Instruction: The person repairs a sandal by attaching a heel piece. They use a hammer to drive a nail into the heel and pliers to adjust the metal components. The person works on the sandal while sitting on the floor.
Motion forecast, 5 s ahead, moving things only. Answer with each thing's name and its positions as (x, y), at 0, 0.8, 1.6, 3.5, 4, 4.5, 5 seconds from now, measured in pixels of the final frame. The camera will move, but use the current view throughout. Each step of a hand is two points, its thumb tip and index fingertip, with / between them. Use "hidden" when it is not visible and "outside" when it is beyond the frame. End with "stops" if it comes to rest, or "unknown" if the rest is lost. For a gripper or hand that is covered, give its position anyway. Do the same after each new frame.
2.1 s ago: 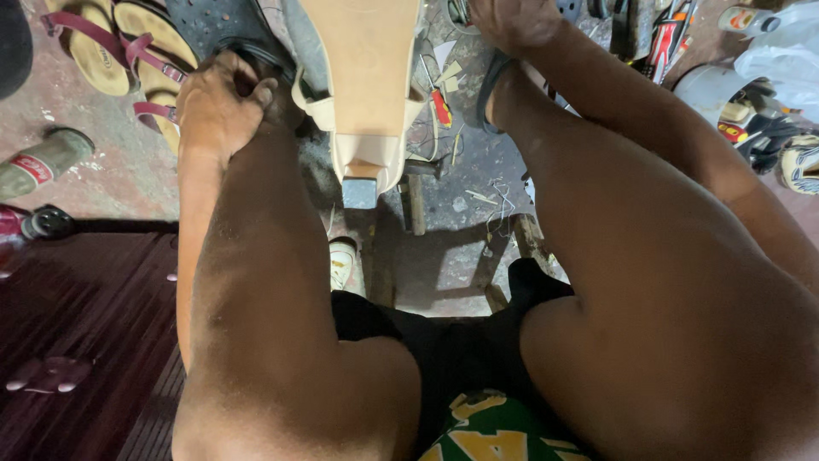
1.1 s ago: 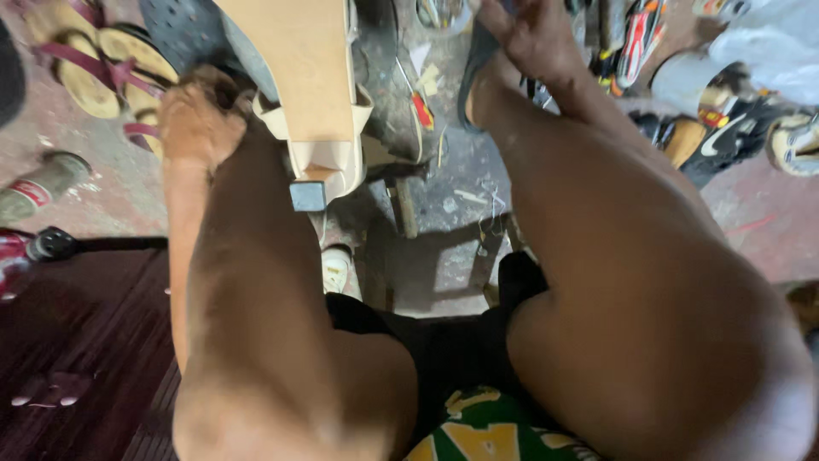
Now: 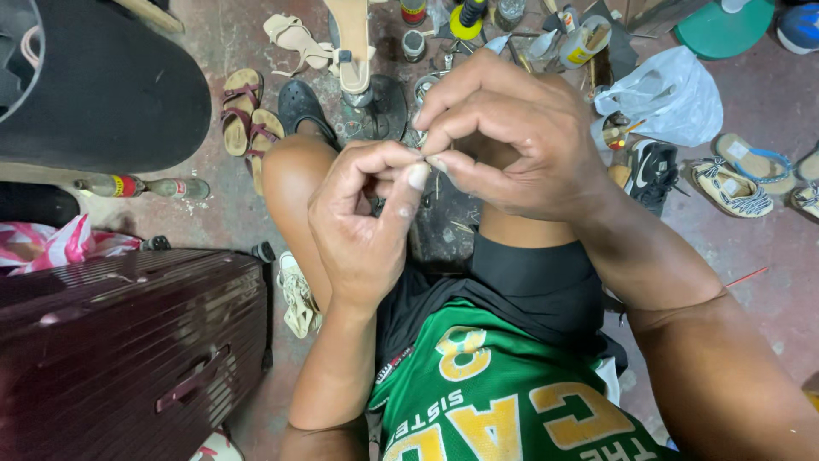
small metal nail: (424, 156) (409, 170) (403, 163) (356, 130) (361, 120) hidden hidden
left hand: (419, 170)/(412, 165) (402, 179)/(397, 174) (396, 176)/(391, 169) (354, 133)/(348, 130) (355, 123)/(355, 115) (323, 133)/(316, 126) (318, 145)/(313, 137)
right hand: (435, 158)/(436, 141) (422, 175)/(423, 161) (430, 164)/(433, 153) (483, 42)/(479, 41) (521, 107)/(522, 98) (542, 175)/(543, 167) (558, 193)/(555, 187)

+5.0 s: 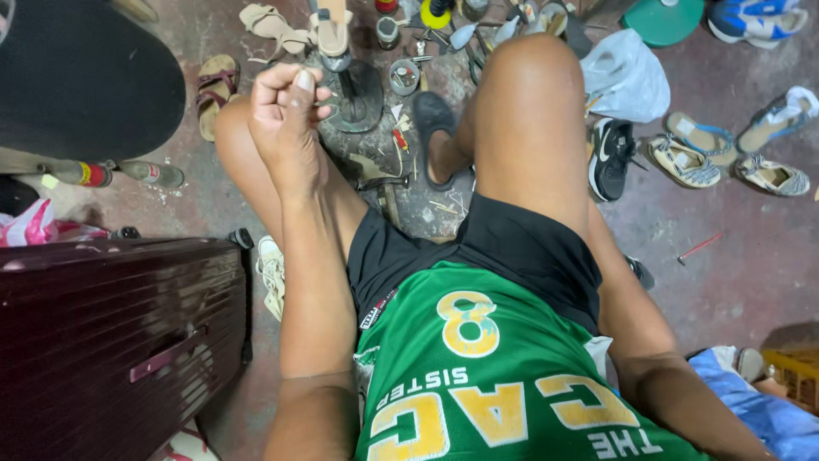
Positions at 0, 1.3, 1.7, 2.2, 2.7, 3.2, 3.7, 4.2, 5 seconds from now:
beige heeled sandal: (333, 20) outside (339, 8) (340, 11) stops
left hand: (304, 81)/(299, 74) (302, 25)/(302, 22) (320, 34)/(324, 32) (328, 40)/(330, 36) (331, 39)/(332, 38) (332, 41)/(333, 37) (332, 40)/(332, 37) stops
right hand: (535, 153)/(532, 149) (342, 46)/(339, 19) (339, 55)/(338, 34) stops

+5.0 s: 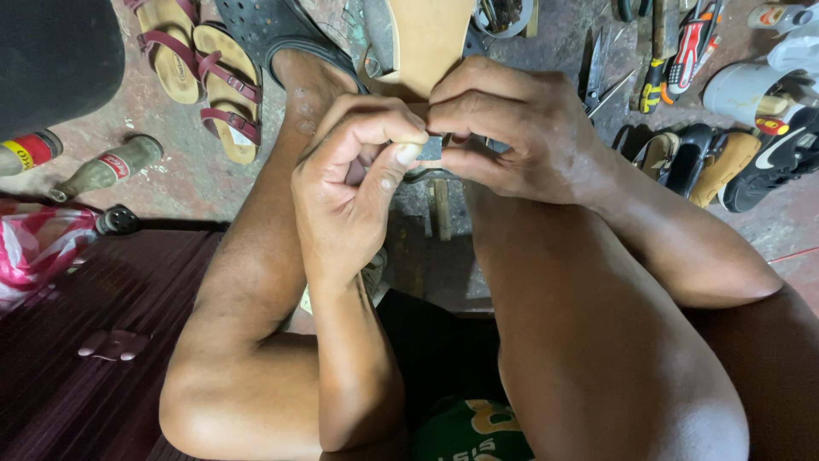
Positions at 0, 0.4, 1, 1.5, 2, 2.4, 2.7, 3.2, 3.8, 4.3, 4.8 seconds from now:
beige heeled sandal: (426, 49) (428, 46) (428, 48) (429, 51) (430, 50) (432, 62) (419, 43) (418, 67) (338, 67) (326, 82) (325, 81)
left hand: (416, 141)/(416, 142) (418, 149)/(418, 147) (413, 145)/(416, 145) (416, 145)/(416, 142) (423, 150)/(420, 137) (401, 156)/(407, 138) (382, 143)/(381, 145) (373, 137)/(373, 128) (278, 127)/(297, 125) (270, 128)/(286, 115) (270, 119)/(285, 109)
right hand: (424, 160)/(430, 126) (425, 162)/(434, 127) (429, 160)/(438, 127) (431, 159)/(435, 124) (430, 157)/(435, 123) (546, 113)/(561, 76) (622, 144)/(641, 137) (626, 182)/(623, 193) (641, 228)/(635, 231) (596, 271)/(591, 280) (646, 239)/(637, 237)

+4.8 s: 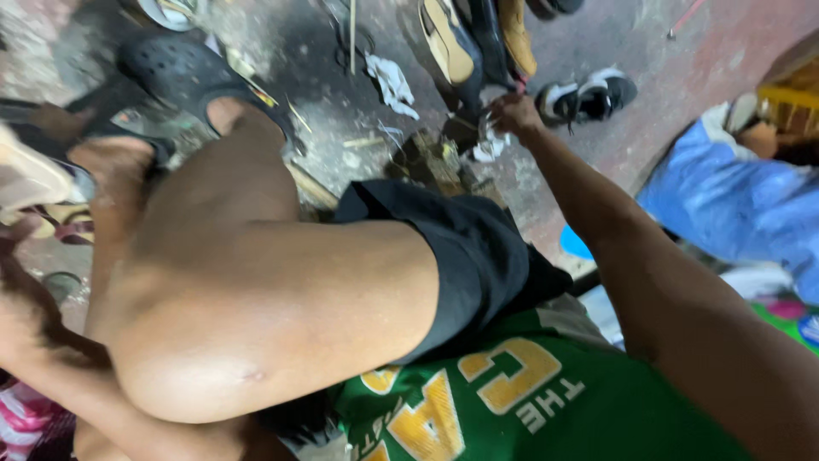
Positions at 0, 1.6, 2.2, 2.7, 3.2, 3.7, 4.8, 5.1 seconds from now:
beige heeled sandal: (23, 173) outside outside outside outside outside outside outside
left hand: outside/(12, 213) outside outside outside outside outside outside (21, 185)/outside
right hand: (481, 100)/(477, 102) outside (206, 139)/(206, 71) (162, 202)/(104, 140) (140, 219)/(52, 173) (174, 210)/(69, 178) (212, 182)/(197, 116) (214, 180)/(171, 115)

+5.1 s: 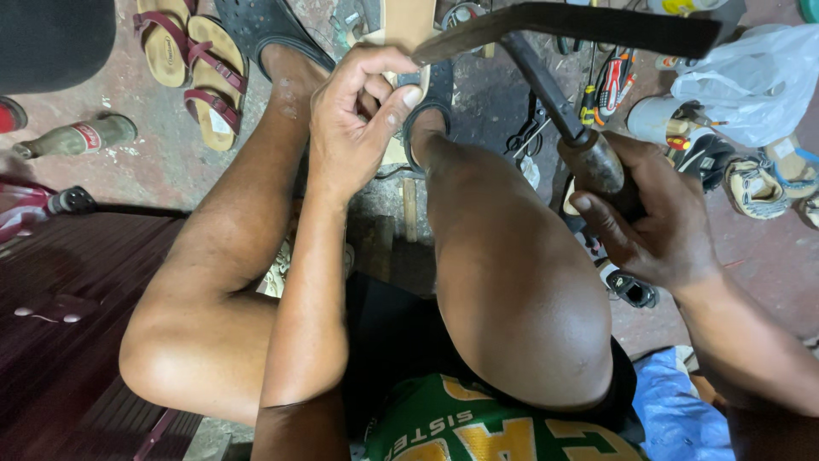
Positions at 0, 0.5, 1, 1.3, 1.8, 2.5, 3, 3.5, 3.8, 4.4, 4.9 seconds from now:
beige heeled sandal: (407, 26) (410, 21) (404, 26) (406, 32) (405, 30) (405, 37) (406, 42) (401, 41) (402, 45) (402, 43) (403, 36)
wooden-handled cobbler's hammer: (555, 105) (543, 124) (577, 123) (547, 125) (588, 118) (571, 95) (618, 95) (542, 96) (569, 85) (572, 90) (601, 92)
right hand: (577, 198)/(601, 143) (578, 204)/(602, 146) (580, 201)/(612, 147) (573, 210)/(602, 152) (585, 210)/(625, 152) (602, 207)/(616, 139) (606, 194)/(629, 130) (595, 208)/(598, 151) (593, 184)/(584, 147) (601, 184)/(598, 158) (607, 205)/(619, 165)

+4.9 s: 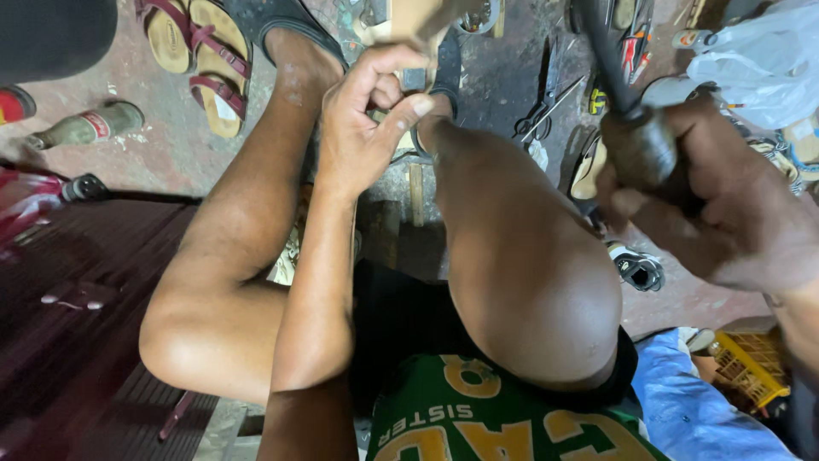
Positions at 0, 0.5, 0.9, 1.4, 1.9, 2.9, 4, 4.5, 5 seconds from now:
wooden-handled cobbler's hammer: (614, 87) (548, 100) (556, 98) (622, 84) (584, 87) (634, 94) (577, 93) (562, 106) (542, 112)
right hand: (616, 201)/(630, 161) (608, 206)/(610, 143) (607, 209)/(605, 137) (615, 193)/(616, 115) (610, 172)/(580, 137) (618, 214)/(603, 142) (621, 193)/(614, 118) (607, 202)/(600, 131) (597, 203)/(599, 139)

